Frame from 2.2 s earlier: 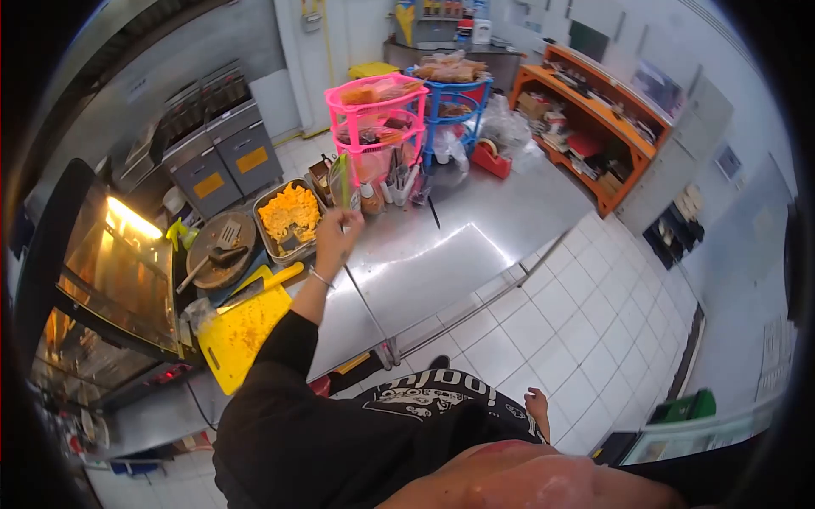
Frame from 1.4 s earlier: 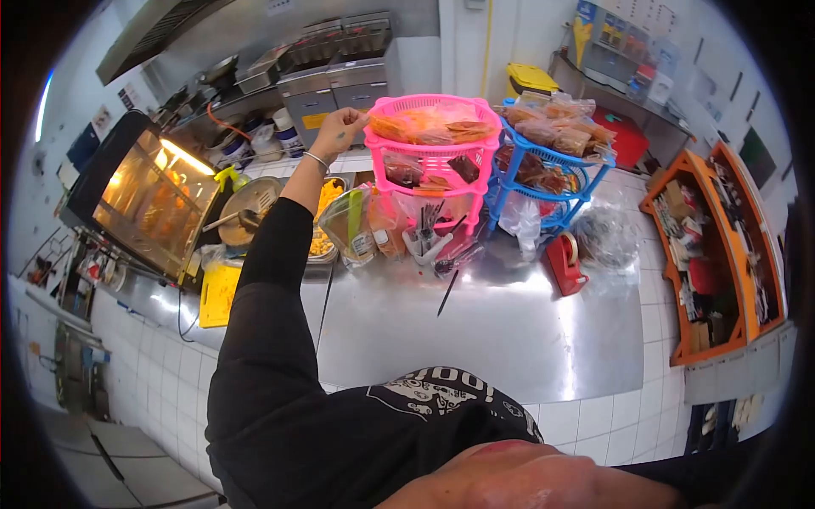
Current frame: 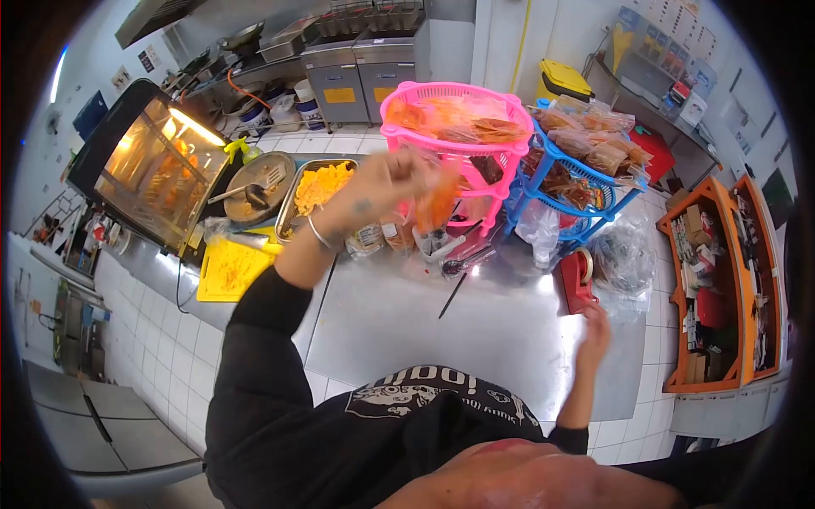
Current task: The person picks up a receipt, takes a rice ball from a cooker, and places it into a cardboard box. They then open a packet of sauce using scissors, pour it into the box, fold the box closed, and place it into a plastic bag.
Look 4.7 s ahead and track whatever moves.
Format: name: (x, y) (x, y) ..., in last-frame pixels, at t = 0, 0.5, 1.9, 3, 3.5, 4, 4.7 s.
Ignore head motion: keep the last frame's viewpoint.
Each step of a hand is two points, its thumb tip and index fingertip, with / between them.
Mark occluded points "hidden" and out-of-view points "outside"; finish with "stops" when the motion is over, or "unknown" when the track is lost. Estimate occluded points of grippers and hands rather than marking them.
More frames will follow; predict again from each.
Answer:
orange sauce packet: (437, 201) (444, 266) (342, 222) (429, 312) (414, 323) (409, 321) (396, 329)
left hand: (433, 179)/(430, 186) (449, 264)/(443, 255) (314, 224)/(317, 223) (423, 293)/(418, 290) (413, 291)/(415, 304) (406, 286)/(419, 300) (398, 318)/(400, 311)
right hand: (593, 318)/(590, 306) (463, 272)/(464, 247) (396, 131)/(401, 119) (435, 292)/(442, 294) (424, 300)/(429, 295) (433, 302)/(418, 297) (416, 326)/(406, 302)

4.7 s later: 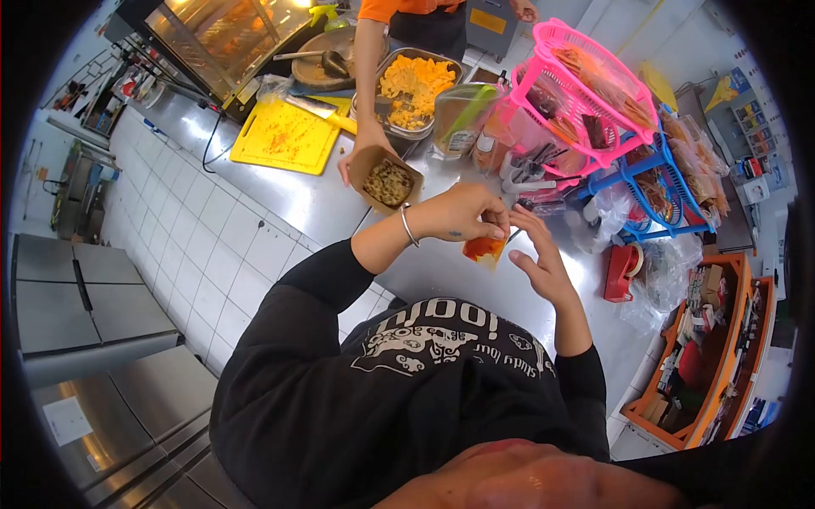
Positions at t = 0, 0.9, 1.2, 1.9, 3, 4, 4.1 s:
orange sauce packet: (484, 248) (495, 256) (508, 259) (501, 258) (331, 277) (155, 194) (150, 193)
left hand: (499, 238)/(500, 231) (506, 244)/(497, 240) (517, 238)/(513, 241) (499, 242)/(504, 241) (319, 260)/(320, 260) (147, 188)/(147, 188) (143, 185)/(144, 186)
right hand: (513, 253)/(512, 225) (516, 240)/(517, 238) (525, 237)/(526, 239) (517, 244)/(521, 247) (327, 264)/(336, 264) (155, 184)/(160, 187) (151, 183)/(156, 184)

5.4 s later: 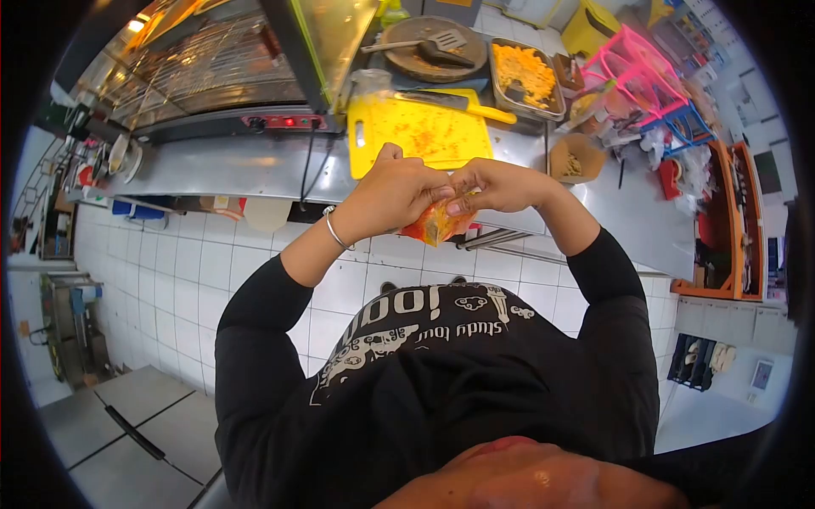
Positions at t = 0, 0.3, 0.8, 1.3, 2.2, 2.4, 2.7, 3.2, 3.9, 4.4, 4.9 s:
orange sauce packet: (437, 224) (520, 213) (556, 205) (535, 207) (513, 181) (508, 175) (501, 167) (497, 207) (551, 240) (528, 221) (530, 200)
left hand: (448, 197)/(442, 200) (515, 181)/(507, 186) (556, 179)/(549, 188) (540, 178)/(532, 184) (491, 143)/(487, 150) (487, 141)/(483, 148) (507, 170)/(499, 164) (513, 195)/(500, 192) (568, 215)/(550, 235) (539, 206)/(526, 201) (525, 168)/(518, 174)
right hand: (449, 215)/(452, 212) (520, 194)/(518, 194) (563, 191)/(558, 190) (543, 190)/(538, 192) (499, 153)/(502, 157) (497, 151)/(501, 154) (519, 161)/(516, 158) (513, 189)/(515, 185) (567, 212)/(575, 214) (547, 204)/(557, 203) (530, 175)/(525, 176)

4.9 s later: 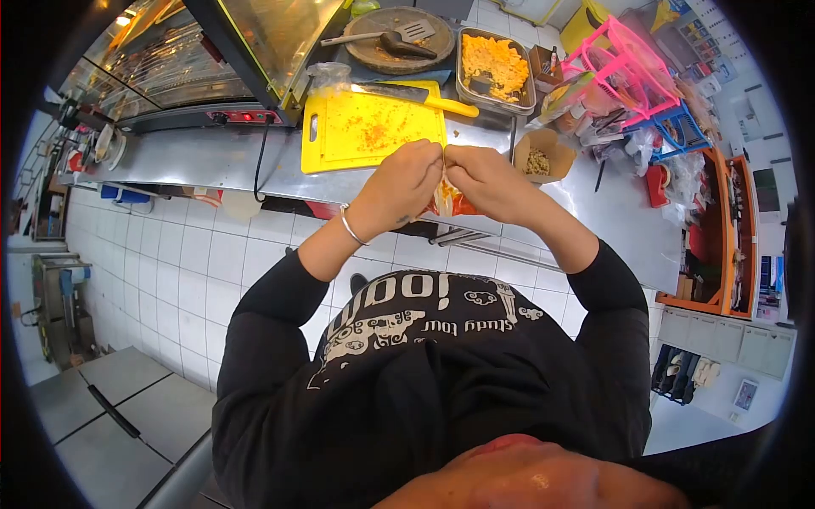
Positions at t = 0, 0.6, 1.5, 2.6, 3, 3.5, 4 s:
orange sauce packet: (450, 200) (446, 244) (304, 246) (89, 291) (66, 278) (52, 257) (51, 236)
left hand: (442, 164)/(437, 170) (440, 191)/(449, 224) (297, 246)/(304, 246) (84, 290)/(85, 287) (64, 274)/(65, 274) (51, 256)/(52, 255) (50, 235)/(51, 232)
right hand: (449, 172)/(449, 172) (453, 210)/(469, 232) (295, 235)/(291, 223) (93, 228)/(93, 227) (91, 214)/(92, 212) (62, 204)/(63, 203) (70, 148)/(71, 143)

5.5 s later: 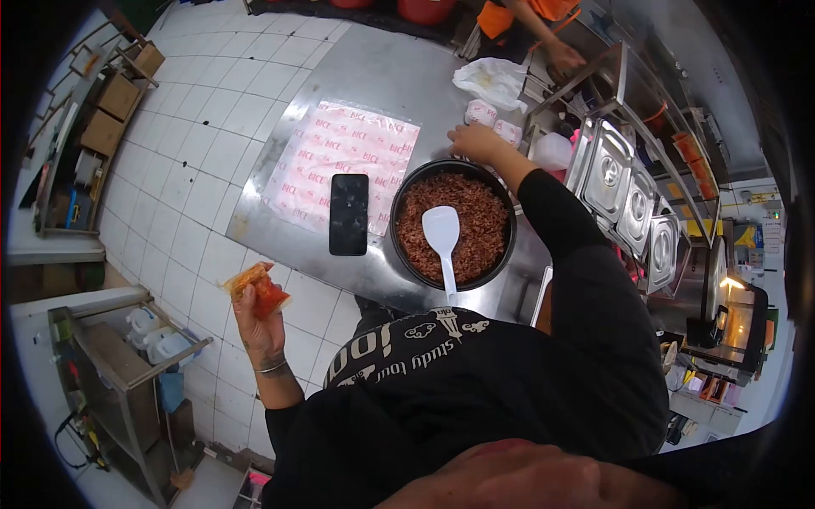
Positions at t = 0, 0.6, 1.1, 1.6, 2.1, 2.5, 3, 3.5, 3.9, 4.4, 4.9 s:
orange sauce packet: (261, 291) (249, 274) (232, 285) (296, 242) (524, 260) (575, 284) (583, 291) (574, 282) (569, 285) (566, 290) (558, 298)
black-handled scissors: hidden hidden (447, 128) (510, 202) (565, 292) (596, 321) (597, 324) (593, 319) (587, 315) (576, 310) (569, 302)
left hand: (247, 287)/(251, 266) (245, 269)/(235, 249) (232, 283)/(212, 258) (305, 252)/(277, 196) (533, 273)/(534, 211) (582, 297)/(584, 243) (595, 305)/(597, 256) (588, 294)/(587, 245) (582, 300)/(583, 253) (580, 307)/(583, 259) (571, 316)/(579, 269)
right hand: (463, 150)/(460, 153) (470, 148)/(467, 146) (465, 125)/(464, 117) (486, 205)/(497, 198) (585, 325)/(570, 324) (609, 347)/(593, 348) (611, 345)/(594, 352) (608, 343)/(592, 351) (605, 341)/(587, 346) (589, 333)/(579, 342) (576, 319)/(570, 336)

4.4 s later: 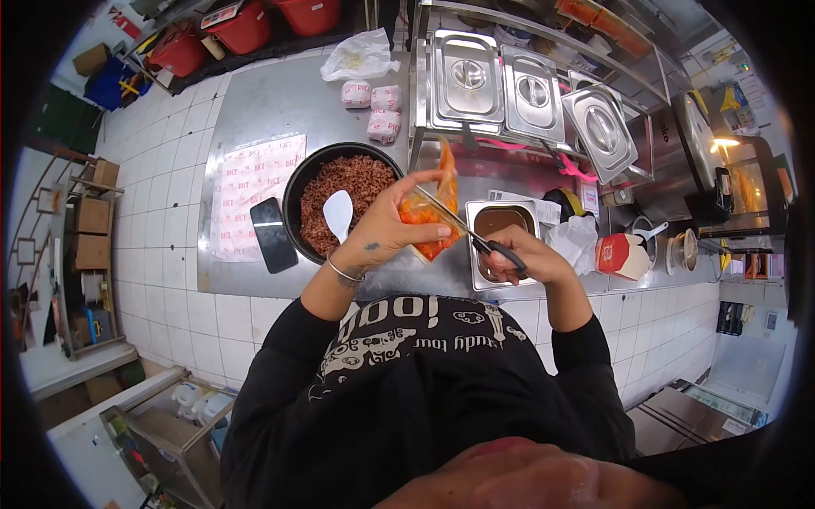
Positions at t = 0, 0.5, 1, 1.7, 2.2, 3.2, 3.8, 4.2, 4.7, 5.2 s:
orange sauce packet: (429, 219) (435, 231) (428, 244) (432, 243) (439, 248) (383, 219) (406, 236) (497, 231) (602, 252) (594, 257)
black-handled scissors: (472, 235) (462, 230) (457, 230) (468, 241) (473, 237) (461, 266) (444, 253) (436, 247) stops
left hand: (450, 232)/(444, 178) (453, 245)/(456, 190) (443, 255)/(453, 211) (447, 255)/(458, 210) (455, 259)/(470, 216) (394, 216)/(402, 190) (410, 223)/(412, 217) (457, 241)/(458, 205) (427, 273)/(422, 261) (413, 264)/(397, 259)
right hand: (489, 257)/(500, 271) (469, 246)/(484, 268) (470, 235)/(491, 260) (477, 247)/(501, 270) (482, 239)/(506, 262) (454, 262)/(474, 289) (424, 251)/(429, 234) (515, 240)/(517, 233) (602, 256)/(603, 258) (595, 269)/(607, 265)

